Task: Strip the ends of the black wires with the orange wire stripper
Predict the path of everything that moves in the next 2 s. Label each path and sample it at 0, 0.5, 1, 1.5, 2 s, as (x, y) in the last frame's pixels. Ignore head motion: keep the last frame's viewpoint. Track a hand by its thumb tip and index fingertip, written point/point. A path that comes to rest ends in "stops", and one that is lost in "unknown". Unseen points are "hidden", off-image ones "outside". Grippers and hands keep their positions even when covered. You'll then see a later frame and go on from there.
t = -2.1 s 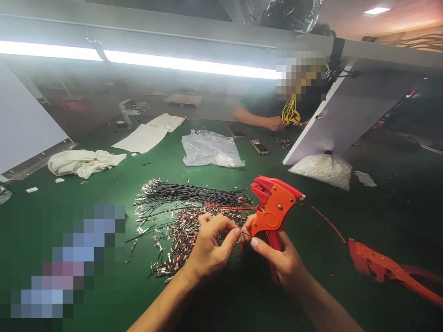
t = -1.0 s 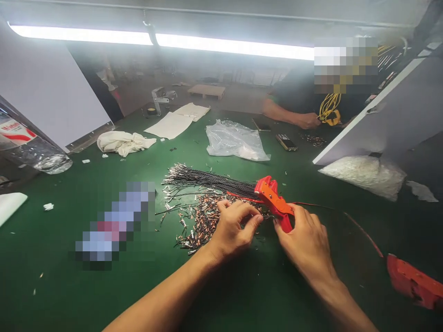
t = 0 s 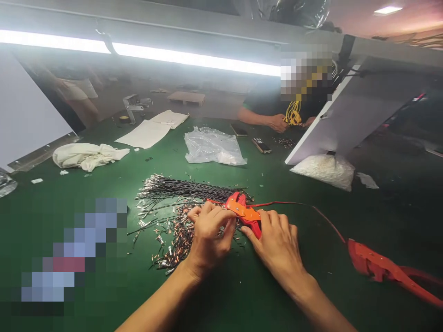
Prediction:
left hand: (230, 217)/(236, 221) (234, 220)/(240, 226) (236, 226)/(244, 228) (238, 232)/(245, 243) (237, 232)/(248, 244)
right hand: (245, 224)/(255, 216) (253, 225)/(245, 221) (251, 226)/(244, 229) (254, 227)/(248, 234) (254, 226)/(249, 234)

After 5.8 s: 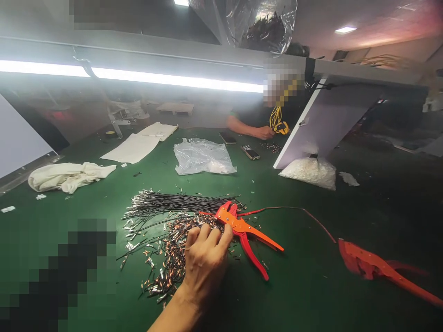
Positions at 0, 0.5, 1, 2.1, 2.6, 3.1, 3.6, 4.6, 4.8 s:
orange wire stripper: (240, 227) (240, 227) (259, 206) (249, 241) (251, 245) (251, 242) (253, 243) (272, 244) (267, 229)
left hand: (222, 232)/(230, 227) (214, 227)/(220, 220) (220, 233)/(227, 228) (221, 240)/(230, 236) (220, 238)/(232, 231) (223, 242)/(235, 240) (222, 238)/(232, 240) (213, 233)/(218, 233) (220, 234)/(225, 237)

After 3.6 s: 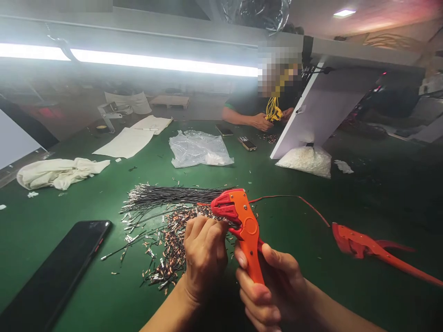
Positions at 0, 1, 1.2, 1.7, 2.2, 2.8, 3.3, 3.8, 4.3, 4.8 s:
orange wire stripper: (250, 229) (269, 229) (264, 215) (252, 225) (250, 228) (249, 229) (258, 220) (254, 214) (254, 217) (253, 229)
left hand: (219, 226)/(229, 227) (211, 221)/(215, 221) (217, 223)/(222, 224) (219, 223)/(226, 226) (223, 229)/(232, 232) (221, 230)/(231, 231) (214, 227)/(222, 227) (241, 256)/(257, 266) (217, 228)/(223, 226) (222, 228)/(233, 230)
right hand: (261, 242)/(243, 264) (272, 270)/(241, 244) (263, 231)/(249, 233) (256, 237)/(242, 254) (265, 250)/(246, 269) (270, 267)/(240, 268) (273, 279)/(240, 236) (264, 265)/(237, 223) (270, 267)/(242, 237) (269, 261)/(240, 262)

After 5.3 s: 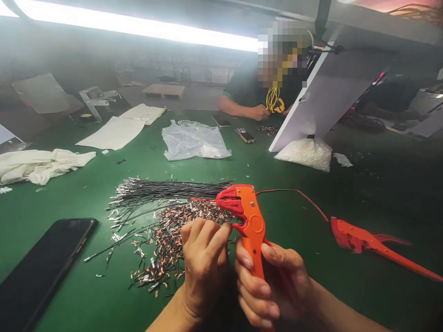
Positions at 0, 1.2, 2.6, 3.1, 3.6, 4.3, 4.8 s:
orange wire stripper: (255, 227) (257, 218) (258, 224) (263, 223) (267, 221) (251, 248) (248, 258)
short black wire piece: hidden hidden hidden hidden hidden (188, 230) (196, 236)
left hand: (220, 231)/(233, 231) (220, 230)/(229, 234) (216, 225)/(223, 226) (220, 229)/(228, 227) (205, 208)/(214, 211) (178, 227)/(180, 231) (182, 240)/(188, 243)
right hand: (262, 244)/(250, 267) (263, 224)/(257, 263) (261, 261)/(230, 241) (257, 250)/(227, 219) (261, 249)/(235, 219) (254, 291)/(218, 264) (250, 301)/(224, 291)

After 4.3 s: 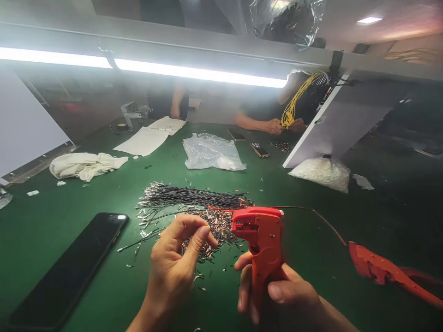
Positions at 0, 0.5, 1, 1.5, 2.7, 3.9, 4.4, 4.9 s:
orange wire stripper: (268, 256) (265, 266) (266, 265) (264, 267) (261, 268) (260, 275) (258, 272) (259, 276)
short black wire piece: (214, 231) (220, 238) (222, 244) (221, 242) (218, 245) (214, 245) (216, 247) (212, 252)
left hand: (205, 228)/(207, 231) (208, 240)/(212, 244) (213, 244)/(220, 248) (215, 242)/(221, 247) (202, 245)/(213, 252) (209, 241)/(210, 264) (205, 247)/(207, 265) (202, 252)/(204, 271)
right hand: (271, 295)/(236, 267) (267, 304)/(241, 293) (260, 293)/(252, 291) (259, 292)/(262, 311) (266, 294)/(249, 306) (269, 298)/(245, 302) (263, 291)/(248, 317) (261, 297)/(253, 318)

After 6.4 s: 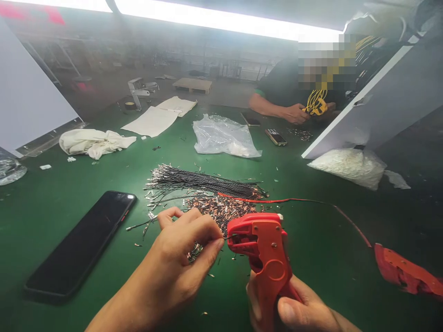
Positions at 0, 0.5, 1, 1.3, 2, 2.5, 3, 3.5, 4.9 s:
orange wire stripper: (274, 271) (281, 271) (273, 257) (279, 248) (290, 227) (283, 229) (269, 218) (267, 227) (271, 260)
short black wire piece: (228, 238) (226, 239) (237, 247) (244, 251) (259, 262) hidden hidden hidden hidden
left hand: (213, 234)/(217, 252) (215, 235)/(218, 252) (209, 228)/(213, 241) (213, 229)/(222, 237) (246, 270)/(254, 272) (238, 272)/(246, 300) (255, 285)/(265, 291) (269, 293)/(268, 308) (245, 255)/(252, 274)
right hand: (281, 308)/(264, 317) (280, 301)/(264, 315) (285, 288)/(252, 291) (278, 296)/(255, 280) (267, 254)/(265, 239) (262, 243)/(263, 234) (269, 260)/(248, 232) (277, 292)/(239, 241) (266, 285)/(257, 297)

